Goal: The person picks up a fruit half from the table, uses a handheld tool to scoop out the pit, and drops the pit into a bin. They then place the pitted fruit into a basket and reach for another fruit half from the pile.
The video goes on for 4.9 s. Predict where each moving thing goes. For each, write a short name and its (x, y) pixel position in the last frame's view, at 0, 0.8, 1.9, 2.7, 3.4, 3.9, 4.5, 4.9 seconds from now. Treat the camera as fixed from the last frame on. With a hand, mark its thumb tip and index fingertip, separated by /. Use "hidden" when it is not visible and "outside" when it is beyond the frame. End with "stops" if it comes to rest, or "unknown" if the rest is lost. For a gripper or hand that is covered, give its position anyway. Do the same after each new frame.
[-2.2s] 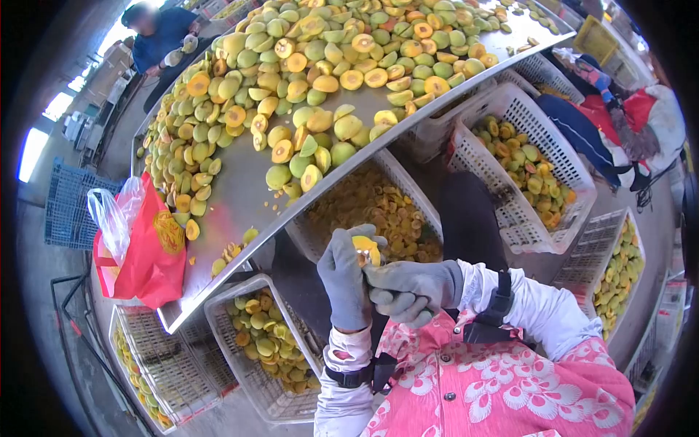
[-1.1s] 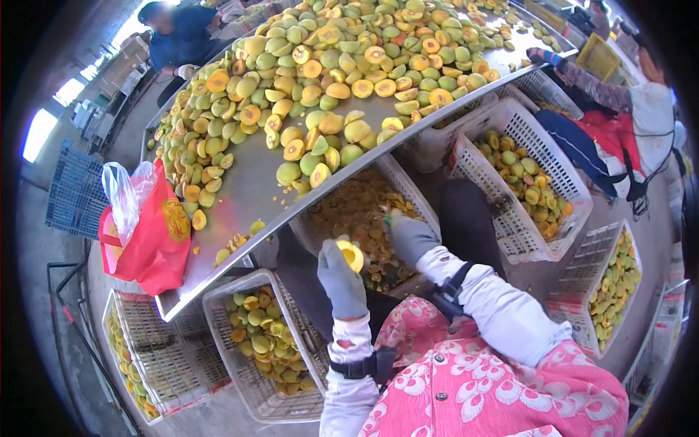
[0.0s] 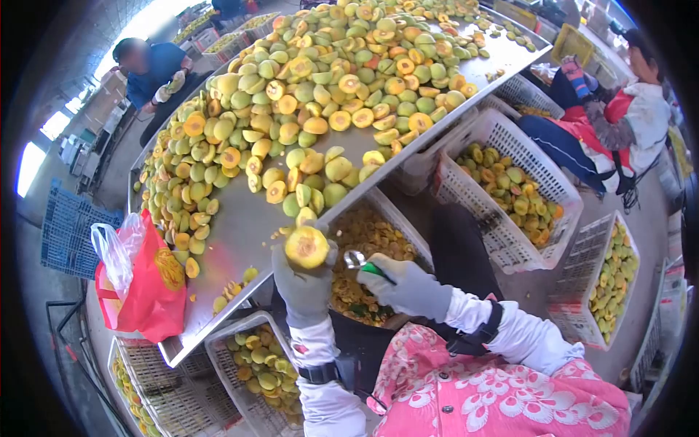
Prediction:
green-handled pitting tool: (367, 267) (374, 296) (355, 281) (388, 283) (390, 265) (391, 249) (380, 279) (374, 290)
yellow-green fruit half: (307, 247) (363, 281) (335, 289) hidden hidden hidden hidden hidden
yellow fruit half: hidden hidden hidden hidden hidden (374, 246) (379, 277) (331, 277)
left hand: (331, 244)/(306, 229) (326, 270)/(352, 260) (317, 282)/(323, 273) (274, 240)/(264, 227) (319, 173)/(312, 167) (367, 237)/(365, 228) (388, 274)/(371, 249) (297, 275)/(325, 247)
right hand: (366, 281)/(370, 283) (366, 307)/(367, 303) (362, 296)/(366, 283) (384, 288)/(394, 287) (387, 286)/(392, 284) (379, 259)/(380, 249) (373, 279)/(368, 297) (370, 303)/(377, 292)

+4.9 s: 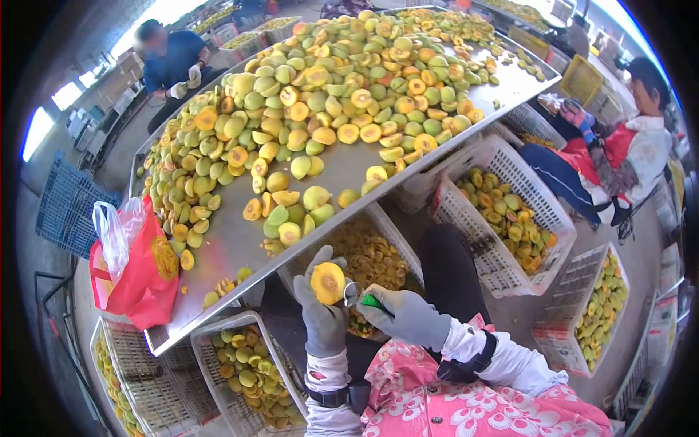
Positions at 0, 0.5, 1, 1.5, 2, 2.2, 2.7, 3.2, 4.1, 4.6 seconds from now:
green-handled pitting tool: (367, 299) (361, 294) (361, 302) (360, 308) (361, 284) (355, 285) (372, 290) (387, 285) (347, 305) (347, 318)
yellow fruit half: (328, 283) (340, 286) (346, 286) (352, 287) (340, 292) (341, 296) hidden hidden hidden hidden
yellow-green fruit half: (289, 233) (289, 233) (289, 233) (289, 233) (289, 233) (289, 233) (289, 233) (302, 256) (326, 297) (337, 303)
left hand: (295, 278)/(325, 254) (303, 281)/(339, 264) (313, 272)/(344, 269) (328, 270)/(360, 272) (322, 280)/(337, 278) (322, 285)/(331, 282) (271, 276)/(260, 269) (298, 228)/(286, 230) (296, 292)/(328, 271) (320, 277)/(346, 277)
right hand: (363, 311)/(369, 302) (355, 307)/(365, 300) (355, 306)/(365, 322) (362, 298)/(366, 330) (361, 295)/(367, 285) (360, 297)/(366, 287) (368, 298)/(376, 292) (383, 290)/(388, 288) (338, 314)/(346, 299) (334, 322)/(337, 331)

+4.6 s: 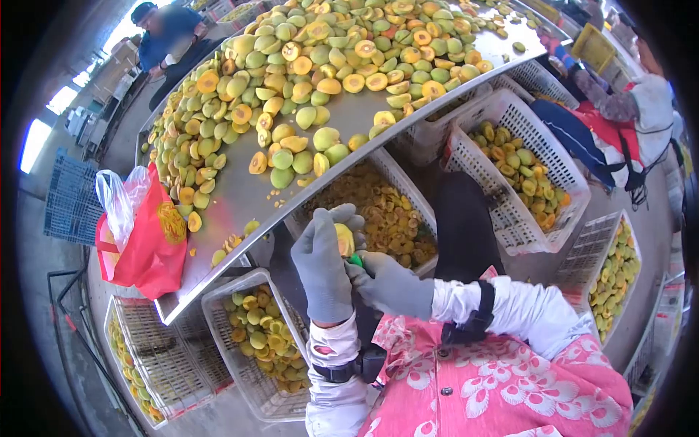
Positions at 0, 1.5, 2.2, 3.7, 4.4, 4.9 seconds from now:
green-handled pitting tool: (355, 260) (353, 233) (386, 238) (361, 251) (352, 260) (348, 252)
yellow-green fruit half: (282, 177) (282, 177) (282, 177) (332, 226) (335, 242) (329, 236)
left hand: (325, 211)/(353, 213) (307, 226)/(324, 216) (279, 200)/(264, 194) (321, 223)/(326, 201) (299, 234)/(327, 215) (303, 231)/(324, 213)
right hand: (341, 264)/(345, 276) (356, 243)/(361, 231) (381, 247)/(390, 237) (355, 260)/(367, 253) (347, 271)/(352, 261) (360, 254)/(367, 284)

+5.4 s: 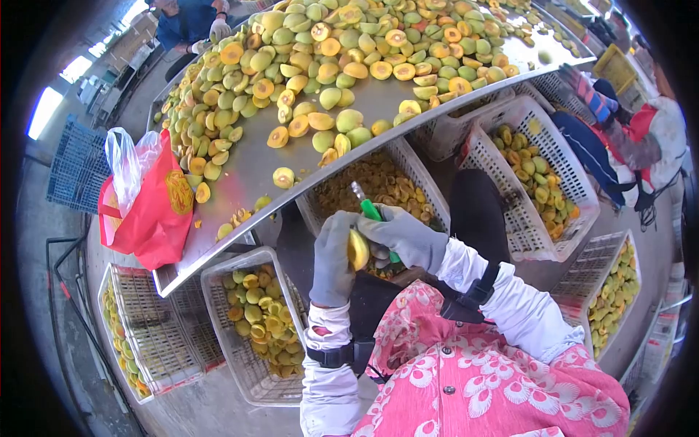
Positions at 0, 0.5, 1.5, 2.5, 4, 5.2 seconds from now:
green-handled pitting tool: (368, 208) (378, 233) (413, 227) (361, 247) (391, 237) (390, 233)
yellow-green fruit half: (357, 249) (344, 232) hidden hidden hidden hidden
small yellow-green fruit half: (284, 177) (284, 177) (284, 174) (343, 235) (238, 284) hidden
orange-yellow fruit half: (278, 137) (278, 137) (278, 137) (278, 137) (278, 137) (356, 230)
left hand: (339, 215)/(367, 222) (320, 228)/(340, 218) (288, 174)/(274, 167) (298, 231)/(340, 217) (246, 270)/(244, 268) (345, 226)/(350, 200)
right hand: (359, 221)/(358, 229) (371, 248)/(379, 245) (407, 232)/(418, 232) (350, 257)/(361, 248) (380, 238)/(388, 265) (382, 237)/(384, 237)

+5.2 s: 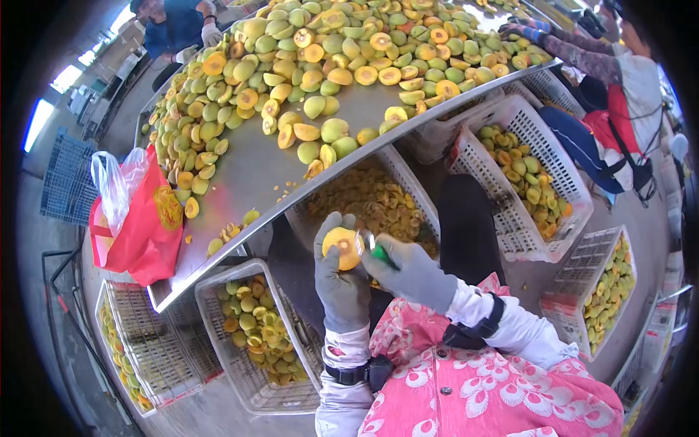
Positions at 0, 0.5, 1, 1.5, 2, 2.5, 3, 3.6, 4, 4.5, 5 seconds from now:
green-handled pitting tool: (377, 250) (367, 269) (367, 274) (360, 268) (375, 235) (377, 230) (390, 226) (365, 214) (361, 230) (365, 246) (358, 237)
orange-yellow fruit half: (342, 248) (349, 256) (356, 256) (360, 256) (334, 242) (318, 279) hidden hidden hidden hidden hidden
orange-yellow fruit half: (286, 137) (286, 137) (286, 137) (286, 137) (286, 137) (286, 137) (286, 137) (310, 177) (341, 211) (351, 221) (339, 226)
left hand: (331, 246)/(335, 218) (318, 255)/(339, 226) (338, 249)/(351, 232) (335, 243)/(367, 234) (305, 233)/(329, 220) (298, 270)/(299, 260) (265, 169)/(255, 161) (317, 175)/(311, 160) (306, 198)/(344, 192) (332, 202)/(355, 201) (314, 212)/(349, 205)
right hand: (368, 254)/(371, 253) (357, 279)/(366, 266) (360, 285)/(372, 310) (368, 274)/(381, 299) (365, 246)/(373, 249) (377, 243)/(384, 236) (382, 232)/(390, 228) (359, 223)/(368, 219) (351, 240)/(363, 234) (354, 255)/(358, 271) (363, 240)/(367, 273)

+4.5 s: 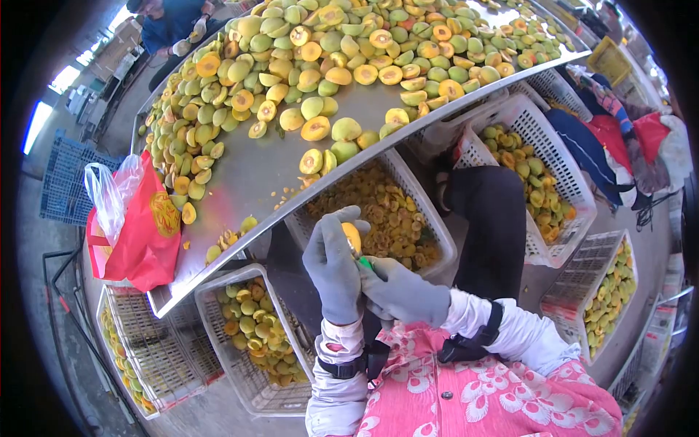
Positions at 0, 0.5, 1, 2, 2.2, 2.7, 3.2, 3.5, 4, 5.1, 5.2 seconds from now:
green-handled pitting tool: (364, 262) (357, 254) (380, 231) (395, 215) (393, 236) (380, 260) (378, 267) (378, 267) (384, 266) (365, 248) (376, 232)
orange-yellow fruit half: (349, 237) (337, 239) (303, 287) hidden hidden hidden hidden hidden hidden hidden hidden
yellow fruit half: (311, 162) (311, 162) (311, 162) (339, 195) (377, 232) (361, 249) (368, 250) (369, 248) (372, 248) (348, 255) (331, 277)
left hand: (329, 218)/(353, 216) (312, 225)/(348, 216) (295, 279)/(289, 273) (326, 183)/(319, 179) (374, 228)/(369, 205) (314, 239)/(354, 216) (339, 227)/(370, 222) (338, 221)/(374, 227) (347, 232)/(370, 227) (341, 245)/(343, 240) (321, 268)/(319, 264)
right hand: (353, 272)/(357, 286) (361, 257)/(366, 291) (377, 244)/(386, 237) (382, 224)/(385, 230) (393, 222)/(374, 241) (369, 271)/(380, 259) (367, 275)/(376, 276) (367, 269)/(373, 293) (374, 283)/(390, 302) (370, 264)/(374, 252) (384, 244)/(387, 240)

